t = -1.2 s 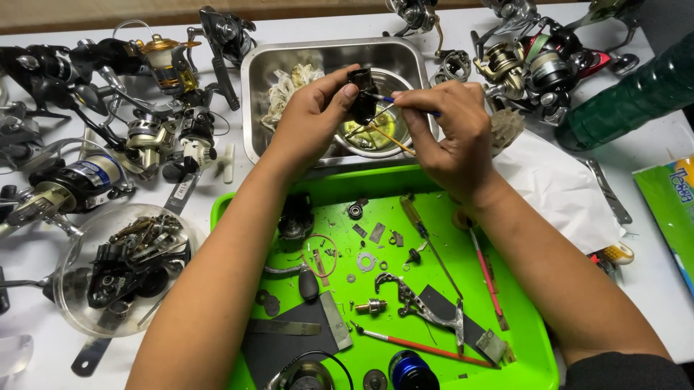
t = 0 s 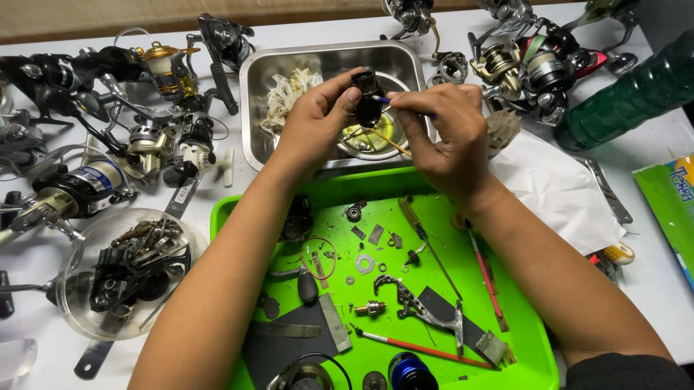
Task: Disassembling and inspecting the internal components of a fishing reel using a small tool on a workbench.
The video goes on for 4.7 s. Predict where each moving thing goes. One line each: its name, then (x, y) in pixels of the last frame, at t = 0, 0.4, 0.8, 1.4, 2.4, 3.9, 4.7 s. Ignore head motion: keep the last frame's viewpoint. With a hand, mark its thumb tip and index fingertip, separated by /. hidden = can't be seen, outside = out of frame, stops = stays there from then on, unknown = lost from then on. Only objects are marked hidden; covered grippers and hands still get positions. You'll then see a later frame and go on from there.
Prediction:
black reel housing part: (367, 97) (368, 98) (364, 97) (364, 96) (346, 90) (362, 100) (364, 99)
small blue-handled brush: (406, 104) (412, 100) (414, 96) (410, 102) (403, 118) (406, 109) (408, 107)
left hand: (358, 91)/(366, 71) (359, 92)/(367, 71) (351, 89)/(361, 69) (356, 92)/(361, 67) (328, 78)/(330, 61) (346, 86)/(349, 74) (350, 89)/(353, 69)
right hand: (398, 111)/(394, 105) (407, 102)/(402, 99) (416, 100)/(409, 95) (404, 106)/(399, 102) (406, 115)/(404, 115) (397, 114)/(394, 105) (402, 108)/(398, 103)

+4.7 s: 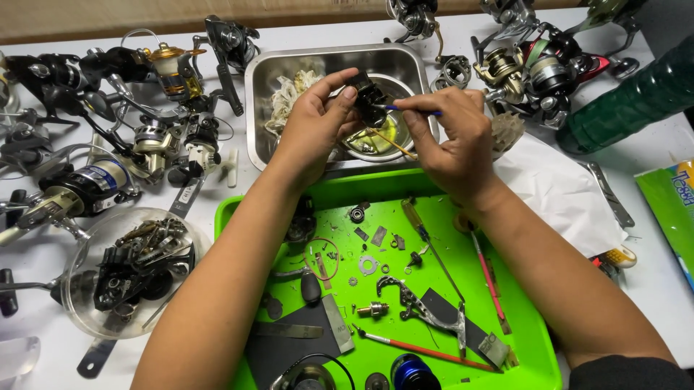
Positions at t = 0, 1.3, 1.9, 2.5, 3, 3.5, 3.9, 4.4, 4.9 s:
black reel housing part: (369, 101) (352, 93) (369, 101) (369, 103) (368, 102) (366, 102) (365, 102) (359, 97) (355, 95)
small blue-handled brush: (412, 109) (408, 115) (413, 101) (415, 99) (420, 97) (422, 103) (414, 102) (426, 104) (407, 128)
left hand: (354, 91)/(357, 72) (340, 89)/(341, 69) (361, 98)/(366, 80) (360, 97)/(367, 80) (360, 99)/(366, 79) (360, 101)/(365, 79) (365, 102)/(367, 80) (363, 105)/(365, 80) (359, 100)/(353, 66)
right hand: (407, 110)/(402, 105) (413, 112)/(408, 112) (412, 103)/(405, 99) (415, 102)/(409, 97) (420, 102)/(413, 98) (420, 103)/(413, 102) (412, 106)/(407, 101) (428, 104)/(420, 104) (404, 127)/(401, 124)

